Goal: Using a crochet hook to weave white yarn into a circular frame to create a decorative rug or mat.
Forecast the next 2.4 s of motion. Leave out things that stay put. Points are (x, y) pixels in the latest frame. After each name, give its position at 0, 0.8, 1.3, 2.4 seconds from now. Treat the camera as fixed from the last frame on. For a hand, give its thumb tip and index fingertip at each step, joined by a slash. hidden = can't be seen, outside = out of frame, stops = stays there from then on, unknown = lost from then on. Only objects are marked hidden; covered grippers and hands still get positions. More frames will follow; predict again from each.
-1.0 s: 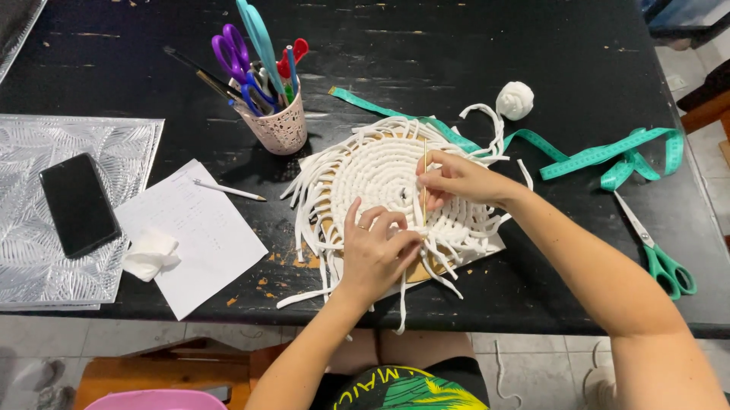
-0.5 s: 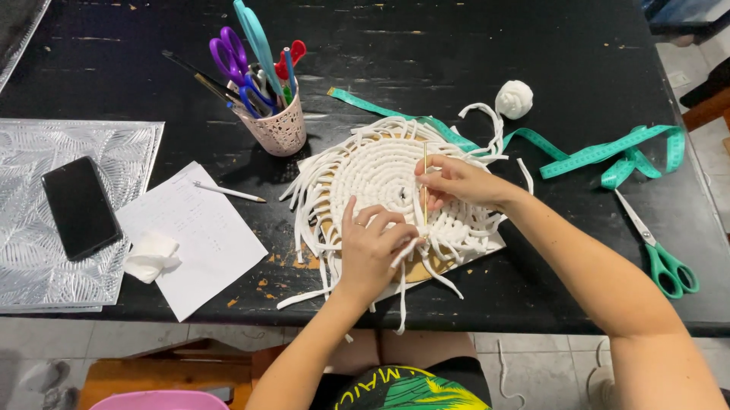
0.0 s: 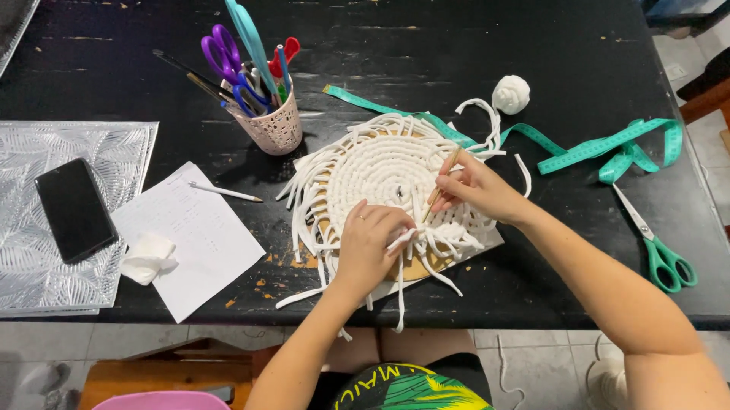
gold crochet hook: (440, 186) (469, 197) (471, 188) (454, 179)
right hand: (438, 181)/(438, 175) (473, 192)/(480, 186) (465, 186)/(474, 176) (447, 181)/(452, 171)

